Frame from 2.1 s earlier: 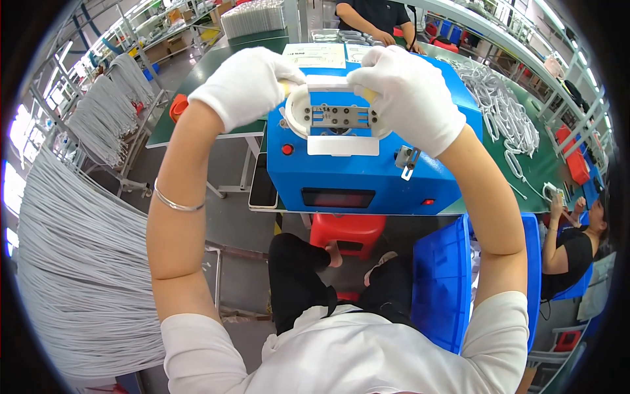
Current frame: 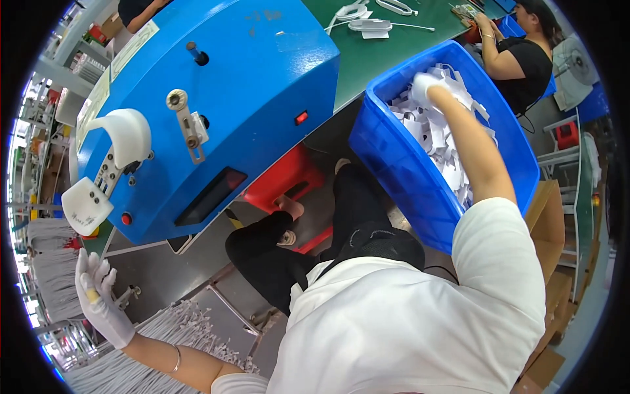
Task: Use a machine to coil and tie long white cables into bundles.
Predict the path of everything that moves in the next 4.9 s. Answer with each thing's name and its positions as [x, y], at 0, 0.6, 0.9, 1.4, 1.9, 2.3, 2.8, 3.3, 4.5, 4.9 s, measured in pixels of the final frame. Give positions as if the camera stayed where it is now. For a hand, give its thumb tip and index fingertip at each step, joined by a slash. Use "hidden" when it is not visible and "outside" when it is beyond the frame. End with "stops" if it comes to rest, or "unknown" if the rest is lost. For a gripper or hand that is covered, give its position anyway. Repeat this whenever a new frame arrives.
white paper sleeve: hidden [397, 88] [182, 202] [123, 204] [132, 192] stops
white cable: hidden hidden hidden hidden hidden [149, 311] [270, 238] [294, 227] [364, 120] [398, 112]
left hand: [78, 271]/[81, 252] [148, 211]/[137, 177] [129, 166]/[91, 136] [82, 197]/[69, 196] [161, 313]/[159, 312] [150, 328]/[149, 326] [243, 266]/[244, 257] [94, 237]/[92, 223] [319, 249]/[330, 250] [335, 242]/[339, 241]
right hand: [414, 96]/[416, 92] [427, 61]/[427, 56] [201, 66]/[173, 53] [114, 116]/[113, 99] [259, 139]/[241, 132] [265, 241]/[258, 233] [255, 250]/[253, 243] [241, 240]/[250, 243] [248, 6]/[267, 26] [308, 34]/[319, 58]

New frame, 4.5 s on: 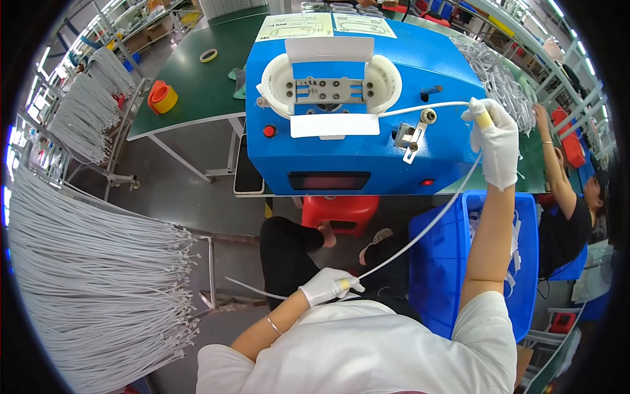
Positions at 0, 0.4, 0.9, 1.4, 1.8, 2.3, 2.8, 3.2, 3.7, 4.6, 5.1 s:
white paper sleeve: [335, 125] [335, 125] [335, 125] [335, 125] [337, 122] [342, 121] [338, 121] [410, 80] [471, 130] stops
white cable: [443, 212] [469, 222] [394, 105] [376, 86] [327, 56] [323, 57] [376, 91] [452, 55] [486, 143] stops
left hand: [355, 279]/[359, 286] [373, 282]/[372, 285] [363, 232]/[376, 212] [297, 42]/[314, 41] [289, 58]/[296, 46] [303, 49]/[300, 34] [303, 54]/[282, 61] [198, 30]/[212, 24] [169, 155]/[176, 160] [201, 174]/[205, 173] [345, 221]/[341, 213]
right hand: [474, 98]/[468, 116] [487, 143]/[478, 160] [454, 95]/[455, 95] [371, 21]/[356, 5] [365, 77]/[354, 56] [340, 51]/[337, 49] [326, 52]/[343, 54] [473, 49]/[460, 46] [510, 251]/[504, 258] [484, 251]/[485, 249] [519, 200]/[517, 194]

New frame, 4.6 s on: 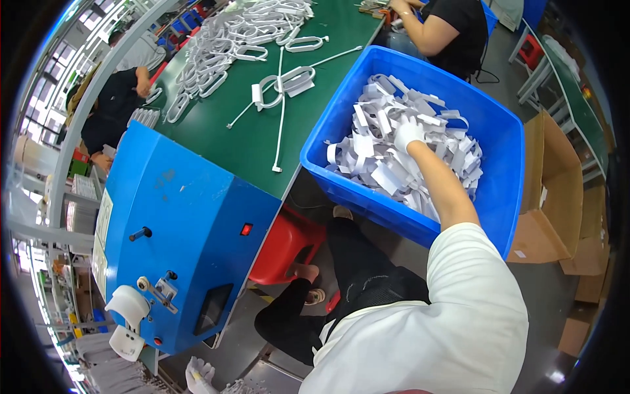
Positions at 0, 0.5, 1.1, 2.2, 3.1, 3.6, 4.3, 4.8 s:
white paper sleeve: hidden [307, 129] [156, 359] [147, 337] [149, 329] stops
white cable: hidden hidden hidden hidden hidden outside [253, 366] [236, 374]
left hand: [187, 365]/[190, 359] [223, 346]/[224, 335] [118, 349]/[124, 357] [133, 344]/[122, 332] outside outside [255, 346]/[249, 334] [117, 343]/[110, 336]
right hand: [400, 133]/[401, 129] [326, 108]/[316, 107] [125, 318]/[109, 317] [132, 305]/[121, 280] [256, 258]/[258, 254] [300, 320]/[295, 320] [217, 360]/[233, 350] [190, 343]/[212, 347]

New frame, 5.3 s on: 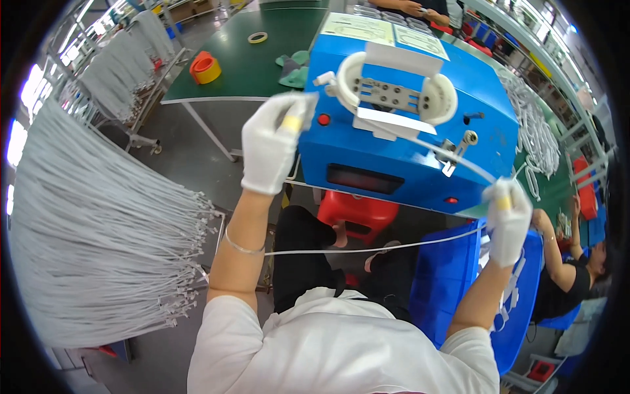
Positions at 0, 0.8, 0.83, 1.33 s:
white cable: [487, 207] [499, 151] [499, 151] [441, 112]
left hand: [304, 103]/[309, 98] [337, 249]/[338, 248] [338, 251]/[340, 250] [397, 64]/[418, 66]
right hand: [501, 177]/[491, 193] [515, 159]/[509, 175] [515, 162]/[509, 179] [489, 88]/[489, 86]

